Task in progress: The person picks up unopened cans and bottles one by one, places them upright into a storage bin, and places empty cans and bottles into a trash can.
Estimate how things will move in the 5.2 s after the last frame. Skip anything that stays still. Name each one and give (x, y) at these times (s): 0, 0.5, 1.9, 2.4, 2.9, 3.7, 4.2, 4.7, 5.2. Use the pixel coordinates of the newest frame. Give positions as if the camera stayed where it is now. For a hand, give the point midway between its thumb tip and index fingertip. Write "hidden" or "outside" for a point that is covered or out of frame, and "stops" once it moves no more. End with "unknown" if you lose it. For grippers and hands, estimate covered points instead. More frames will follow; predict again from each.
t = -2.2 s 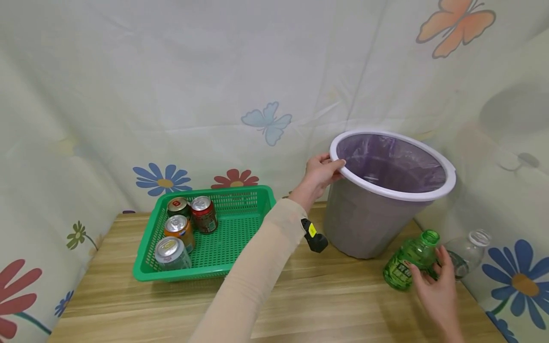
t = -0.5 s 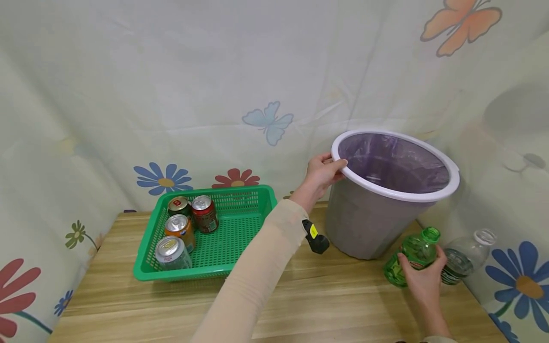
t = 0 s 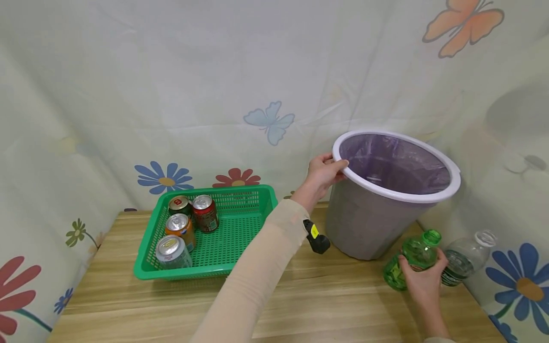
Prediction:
green plastic tea bottle: (413, 259) (415, 260) (435, 258) (444, 251) (454, 244) (461, 227) (461, 217) (466, 203) (475, 186)
right hand: (418, 248) (420, 249) (437, 246) (444, 237) (455, 231) (459, 213) (457, 204) (460, 190) (471, 172)

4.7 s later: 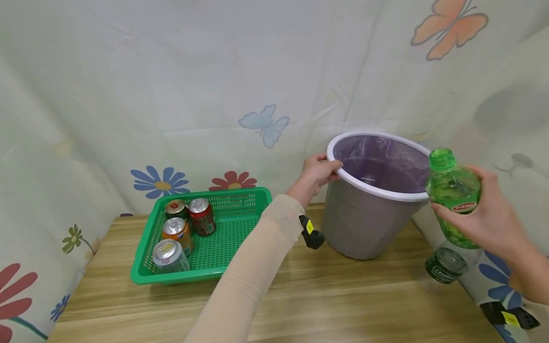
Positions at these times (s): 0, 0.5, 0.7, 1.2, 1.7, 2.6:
green plastic tea bottle: (456, 200) (464, 184) (463, 178) (456, 165) (444, 151) (424, 134)
right hand: (450, 187) (460, 170) (459, 164) (450, 151) (436, 137) (414, 121)

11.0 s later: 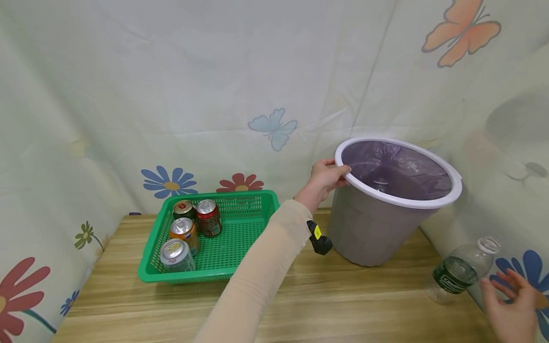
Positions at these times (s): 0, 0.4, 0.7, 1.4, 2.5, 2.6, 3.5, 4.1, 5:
clear plastic bottle with dark green label: (459, 272) (459, 272) (459, 272) (459, 271) (468, 267) (471, 265) (489, 243) (498, 229) (512, 205)
right hand: (495, 272) (484, 268) (478, 267) (466, 263) (471, 255) (474, 253) (487, 231) (493, 216) (507, 189)

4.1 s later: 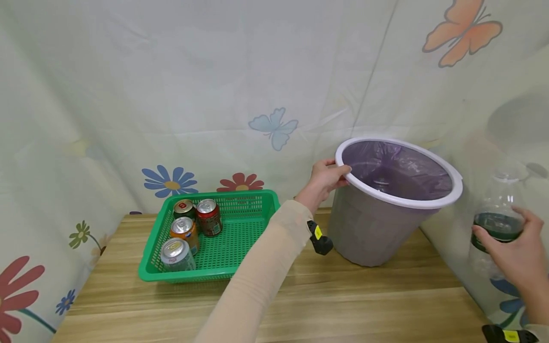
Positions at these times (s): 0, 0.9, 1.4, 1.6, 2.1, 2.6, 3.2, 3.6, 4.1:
clear plastic bottle with dark green label: (498, 229) (512, 205) (516, 191) (518, 187) (517, 173) (512, 161) (497, 149) (487, 142) (478, 135)
right hand: (494, 216) (507, 189) (511, 175) (514, 169) (516, 152) (510, 143) (491, 136) (483, 127) (470, 121)

